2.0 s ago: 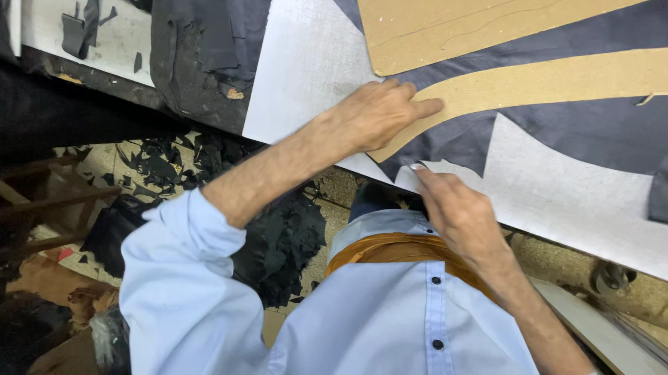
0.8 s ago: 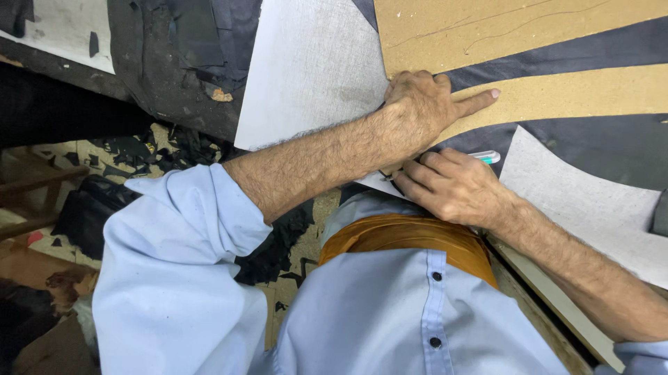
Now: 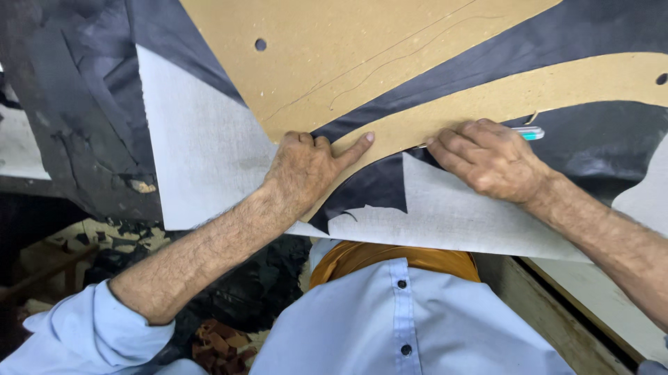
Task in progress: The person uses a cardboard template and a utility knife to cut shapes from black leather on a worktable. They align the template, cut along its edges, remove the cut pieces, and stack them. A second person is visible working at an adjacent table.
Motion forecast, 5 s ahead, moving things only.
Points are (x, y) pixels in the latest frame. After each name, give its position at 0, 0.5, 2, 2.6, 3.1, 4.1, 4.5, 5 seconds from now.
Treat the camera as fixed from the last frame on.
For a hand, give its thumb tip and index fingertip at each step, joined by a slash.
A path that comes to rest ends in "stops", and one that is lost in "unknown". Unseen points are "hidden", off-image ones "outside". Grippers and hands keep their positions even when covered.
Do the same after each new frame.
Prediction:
teal utility knife: (519, 133) (501, 136) outside outside (353, 131) (481, 91) (570, 79) (586, 83)
left hand: (320, 175)/(366, 139) (486, 85)/(563, 80) (540, 126)/(623, 97) (541, 159)/(586, 122) (454, 214)/(401, 164) (480, 212)/(413, 158) (484, 217)/(442, 149) (539, 216)/(508, 136)
right hand: (450, 153)/(433, 140) (436, 161)/(433, 149) outside outside (332, 187)/(308, 184) (421, 132)/(396, 115) (478, 104)/(461, 90) (493, 116)/(483, 91)

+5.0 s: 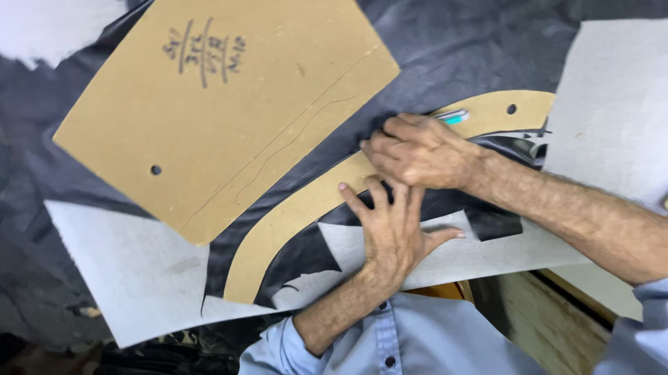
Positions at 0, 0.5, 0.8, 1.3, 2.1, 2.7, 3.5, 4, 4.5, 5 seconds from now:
teal utility knife: (449, 119) (593, 91) outside (602, 179) (565, 179) (372, 186) (527, 163) (507, 231) (537, 274) (559, 305)
curved cardboard template: (355, 173) (355, 173) (355, 173) (368, 171) (171, 140) (180, 138) (164, 151) stops
curved black leather strip: hidden hidden hidden (361, 136) (404, 149) (307, 195) (391, 180) (418, 228) (537, 225) (584, 253)
curved black leather strip: hidden hidden hidden hidden outside outside outside outside (91, 183) (422, 128)
left hand: (461, 235)/(409, 171) (442, 241)/(409, 167) (442, 236)/(411, 160) (349, 214)/(327, 181) (242, 217)/(194, 198) (238, 222)/(207, 203) (21, 124)/outside outside unknown
right hand: (384, 161)/(365, 144) (504, 113)/(491, 98) (620, 123)/(614, 118) (576, 165)/(596, 152) (542, 119)/(545, 126) (352, 189)/(364, 173) (468, 171)/(471, 172) (465, 248)/(462, 231) (579, 238)/(575, 229) (591, 259)/(587, 251)

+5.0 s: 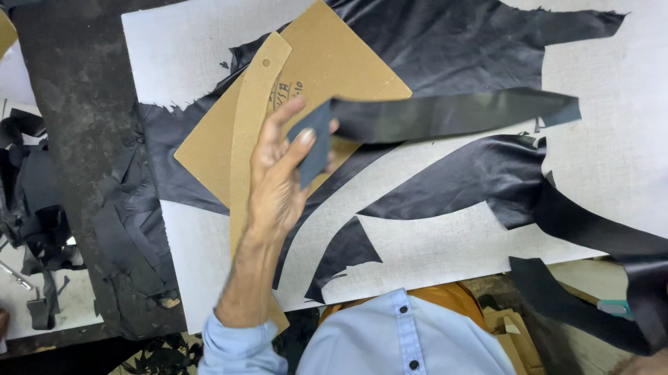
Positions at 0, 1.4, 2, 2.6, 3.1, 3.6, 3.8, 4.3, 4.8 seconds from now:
teal utility knife: (614, 307) (557, 211) (485, 165) (562, 205) (543, 171) (531, 149) (525, 105) (506, 94) (616, 147)
curved black leather strip: (621, 245) (372, 196) (359, 200) (365, 231) (367, 238) (389, 210) (378, 166) (374, 165) (444, 160)
curved black leather strip: (433, 117) (343, 169) (343, 169) (343, 169) (343, 169) (343, 169) (343, 169) (375, 172) (437, 162)
left hand: (308, 138)/(301, 105) (261, 249)/(279, 232) (254, 242)/(251, 225) (390, 251)/(387, 242) (366, 253)/(370, 246) (309, 274)/(310, 262) (285, 214)/(275, 215) (271, 195)/(250, 171) (304, 198)/(294, 179)
right hand: (633, 253)/(627, 247) (559, 152)/(579, 142) (455, 162)/(458, 155) (593, 175)/(607, 162) (402, 209)/(410, 186) (496, 137)/(495, 143) (497, 94)/(514, 80) (486, 96)/(502, 89) (583, 86)/(594, 84)

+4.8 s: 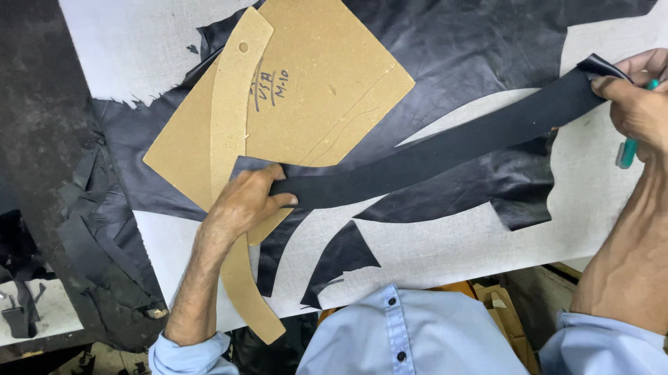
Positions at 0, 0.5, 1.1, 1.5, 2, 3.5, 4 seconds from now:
teal utility knife: (629, 146) (470, 164) (467, 168) (465, 173) (394, 108) (404, 213) (386, 270)
curved cardboard template: (227, 172) (227, 172) (227, 172) (227, 172) (227, 172) (225, 190) (355, 218)
curved black leather strip: (444, 154) (364, 175) (363, 210) (363, 166) (277, 169) hidden hidden
curved black leather strip: (438, 162) (360, 188) (350, 213) (352, 182) (292, 179) hidden hidden
left hand: (293, 201)/(281, 179) (264, 172)/(247, 144) (361, 228)/(343, 174) (366, 205)/(350, 158) (265, 141)/(272, 104) (251, 197)/(199, 169) (349, 262)/(314, 225)
right hand: (602, 76)/(614, 73) (433, 163)/(437, 127) (413, 217)/(402, 195) (414, 164)/(373, 136) (361, 120)/(380, 125) (380, 221)/(387, 198) (362, 243)/(355, 218)

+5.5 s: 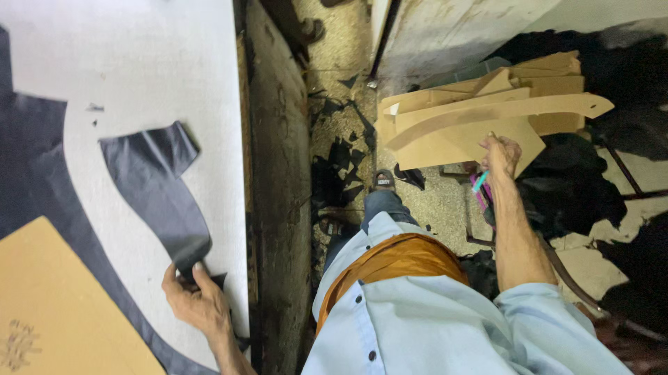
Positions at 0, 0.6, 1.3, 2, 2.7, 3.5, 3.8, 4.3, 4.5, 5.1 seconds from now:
teal utility knife: (480, 182) (340, 120) outside outside (197, 26) hidden hidden hidden hidden (199, 125)
curved cardboard template: (496, 109) (390, 137) hidden hidden hidden hidden hidden hidden hidden hidden
large rectangular cardboard template: (52, 323) (52, 323) (52, 323) (52, 323) (156, 287) (188, 277) (191, 280) (149, 200) (156, 174) (153, 205)
large black leather hide: (37, 177) (37, 177) (37, 177) (23, 197) (123, 181) (100, 171) (90, 167) (32, 250) stops
long tapered black leather offcut: (157, 187) (297, 219) outside (45, 4) (45, 4) (45, 4) (45, 4) hidden hidden hidden
small triangular black leather scrap: (217, 283) (217, 283) (226, 274) outside stops
left hand: (195, 264)/(173, 265) (279, 253)/(275, 240) (243, 292)/(237, 295) (199, 343)/(197, 365) (266, 363)/(262, 373) (219, 334)/outside (219, 334)/outside (197, 256)/(168, 311) (198, 245)/(168, 296) (185, 291)/(146, 332)
right hand: (485, 123)/(483, 133) (314, 232)/(277, 213) (39, 9)/outside (5, 111)/(3, 91) (196, 47)/(198, 30) unknown

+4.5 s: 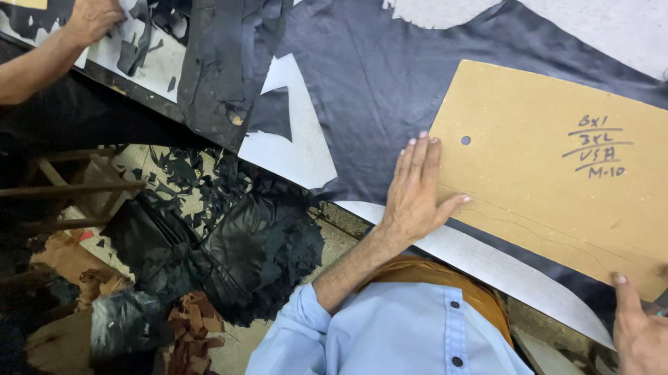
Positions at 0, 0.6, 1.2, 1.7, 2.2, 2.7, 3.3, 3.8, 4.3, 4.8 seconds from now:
teal utility knife: hidden (606, 298) (661, 195) (609, 236) (563, 272) (567, 277) (541, 274) (551, 277) (543, 268) (529, 301)
large rectangular cardboard template: (569, 172) (537, 162) (529, 172) (622, 197) (481, 144) (477, 133) (459, 129) (458, 126) (465, 124) (461, 146)
left hand: (465, 200)/(429, 142) (423, 157)/(404, 96) (430, 112)/(413, 42) (386, 227)/(362, 170) (379, 215)/(356, 173) (347, 172)/(339, 134) (338, 170)/(325, 146) (331, 169)/(318, 145) (327, 166)/(318, 143) (318, 157)/(316, 134)
right hand: (617, 280)/(639, 289) (571, 276)/(610, 271) (586, 198)/(661, 155) (632, 284)/(651, 285) (536, 245)/(564, 228) (544, 254)/(561, 240) (531, 257)/(536, 241) (546, 262)/(542, 248) (537, 250)/(550, 232) (515, 280)/(513, 272)

